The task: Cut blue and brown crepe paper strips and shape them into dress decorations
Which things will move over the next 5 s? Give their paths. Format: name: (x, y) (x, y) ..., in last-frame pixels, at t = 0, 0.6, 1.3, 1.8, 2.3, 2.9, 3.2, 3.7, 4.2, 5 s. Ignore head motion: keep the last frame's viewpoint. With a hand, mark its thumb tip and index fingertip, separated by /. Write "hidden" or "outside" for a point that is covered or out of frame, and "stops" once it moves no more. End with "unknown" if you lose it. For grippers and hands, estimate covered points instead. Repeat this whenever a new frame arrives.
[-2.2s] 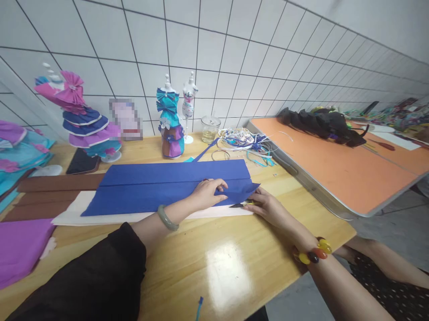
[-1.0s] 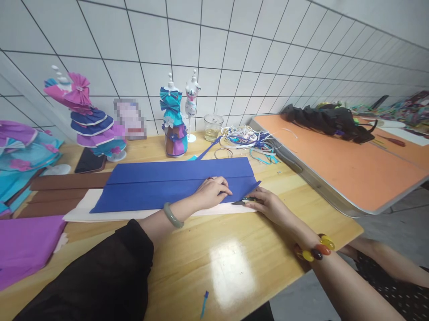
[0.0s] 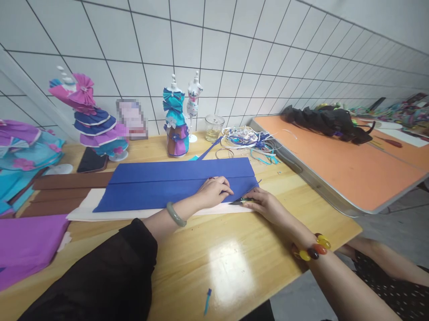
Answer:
small yellow-handled thread snips: (243, 202) (240, 201) (237, 202) (234, 203) (232, 204) (227, 204) (229, 204) (223, 204) (221, 204) (215, 203)
left hand: (228, 193)/(233, 195) (228, 193)/(234, 195) (228, 194)/(233, 195) (228, 194)/(233, 195) (211, 196)/(215, 196) stops
right hand: (244, 205)/(241, 201) (242, 205)/(239, 201) (238, 206)/(235, 201) (236, 205)/(233, 202) (236, 207)/(234, 202) (230, 206)/(229, 202) (232, 207)/(230, 203) (226, 206)/(225, 203) (224, 207)/(223, 203) (217, 207)/(217, 203)

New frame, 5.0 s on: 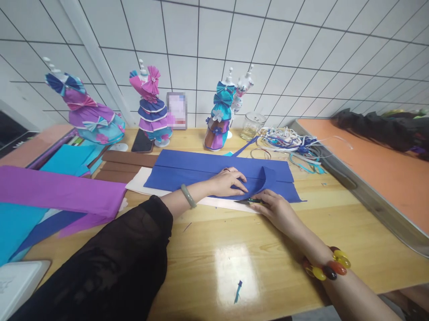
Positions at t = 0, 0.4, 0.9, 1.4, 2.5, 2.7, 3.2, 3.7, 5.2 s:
small yellow-handled thread snips: (249, 201) (249, 202) (243, 202) (244, 203) (236, 201) (238, 201) (231, 199) (231, 201) (218, 198)
left hand: (243, 194)/(247, 194) (243, 194)/(247, 194) (243, 194)/(246, 193) (241, 193)/(244, 193) (225, 193)/(231, 190) stops
right hand: (252, 205)/(250, 201) (252, 205)/(250, 202) (246, 204)/(244, 200) (246, 205)/(245, 201) (238, 203)/(237, 200) (239, 204)/(237, 202) (232, 202)/(231, 199) (232, 203)/(231, 200) (220, 202)/(220, 198)

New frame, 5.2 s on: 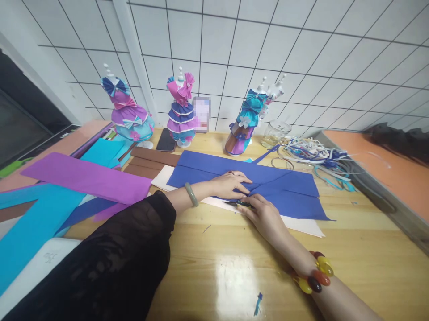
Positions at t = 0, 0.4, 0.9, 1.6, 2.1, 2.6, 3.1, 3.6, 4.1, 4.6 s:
small yellow-handled thread snips: (239, 203) (238, 205) (335, 209) (338, 208) (323, 192) (328, 187) (322, 171) (290, 208) (277, 210) (268, 214)
left hand: (245, 198)/(250, 196) (245, 198)/(251, 196) (246, 198)/(253, 196) (253, 199)/(258, 195) (227, 161)/(227, 156) (228, 158)/(225, 157) (223, 160)/(219, 160) (225, 181)/(221, 177) (217, 193)/(218, 186) (232, 195)/(228, 191)
right hand: (241, 207)/(240, 203) (243, 210)/(242, 206) (322, 209)/(328, 220) (328, 212)/(332, 223) (315, 198)/(319, 204) (320, 194)/(320, 196) (314, 176)/(314, 178) (288, 209)/(278, 205) (279, 216)/(276, 211) (272, 221)/(271, 214)

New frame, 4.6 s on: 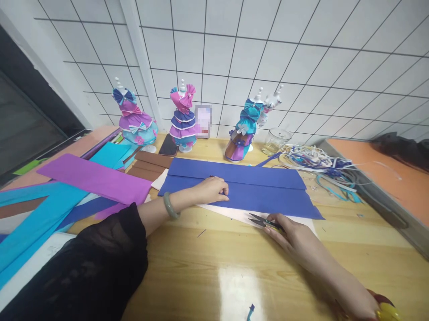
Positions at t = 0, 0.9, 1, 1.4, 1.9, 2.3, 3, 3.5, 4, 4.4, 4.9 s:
small yellow-handled thread snips: (264, 222) (258, 215) (255, 214) (238, 209) (236, 210) (228, 208) (223, 207) stops
left hand: (229, 201)/(226, 197) (229, 197)/(226, 195) (229, 198)/(227, 194) (227, 198)/(230, 192) (225, 196)/(230, 191) (219, 198)/(225, 191) (211, 199)/(220, 191) (209, 200)/(219, 191) (202, 202)/(207, 201) (199, 202)/(208, 200) (198, 201)/(209, 199)
right hand: (267, 229)/(267, 222) (261, 219)/(261, 216) (258, 217)/(258, 214) (241, 213)/(240, 209) (239, 213)/(239, 209) (230, 211)/(231, 207) (224, 210)/(227, 207) stops

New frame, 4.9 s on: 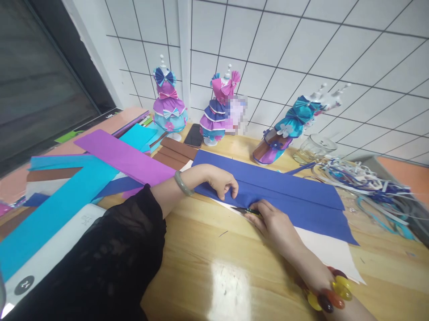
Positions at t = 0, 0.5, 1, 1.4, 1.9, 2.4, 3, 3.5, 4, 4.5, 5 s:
small yellow-handled thread snips: (246, 210) (244, 209) (240, 208) (241, 209) (237, 207) (237, 207) (235, 207) (232, 205) (232, 205) (352, 230) (358, 224)
right hand: (248, 214)/(250, 211) (245, 212)/(247, 210) (240, 211)/(244, 210) (242, 212)/(244, 211) (236, 211)/(243, 212) (236, 210)/(242, 211) (234, 210)/(238, 209) (231, 209)/(235, 206) (232, 210)/(235, 208) (332, 226)/(340, 226) (344, 225)/(347, 233)

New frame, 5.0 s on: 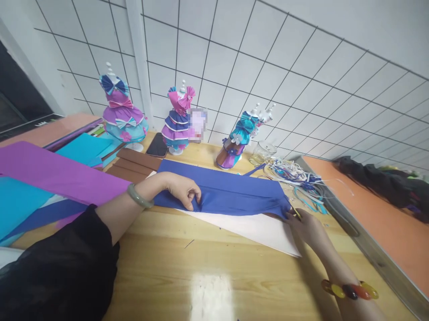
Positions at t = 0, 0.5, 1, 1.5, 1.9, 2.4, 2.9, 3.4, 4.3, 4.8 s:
dark blue crepe paper sheet: (223, 189) (223, 191) (223, 192) (249, 195) stops
small yellow-handled thread snips: (294, 210) (289, 189) (288, 186) (310, 181) (286, 193) (238, 227) (239, 220) (228, 216) (222, 217) (219, 217)
left hand: (191, 212)/(198, 205) (193, 211)/(199, 205) (194, 210)/(199, 204) (204, 202)/(208, 198) (206, 207)/(206, 202) (217, 205)/(216, 205) (217, 203)/(216, 202) (217, 203)/(217, 201) (201, 205)/(206, 206) (201, 204)/(208, 209)
right hand: (286, 213)/(289, 219) (283, 192)/(289, 192) (286, 190)/(287, 185) (304, 186)/(306, 181) (279, 195)/(281, 191) (240, 232)/(239, 226) (243, 223)/(239, 218) (231, 219)/(231, 216) (224, 220)/(224, 216) (220, 220)/(221, 215)

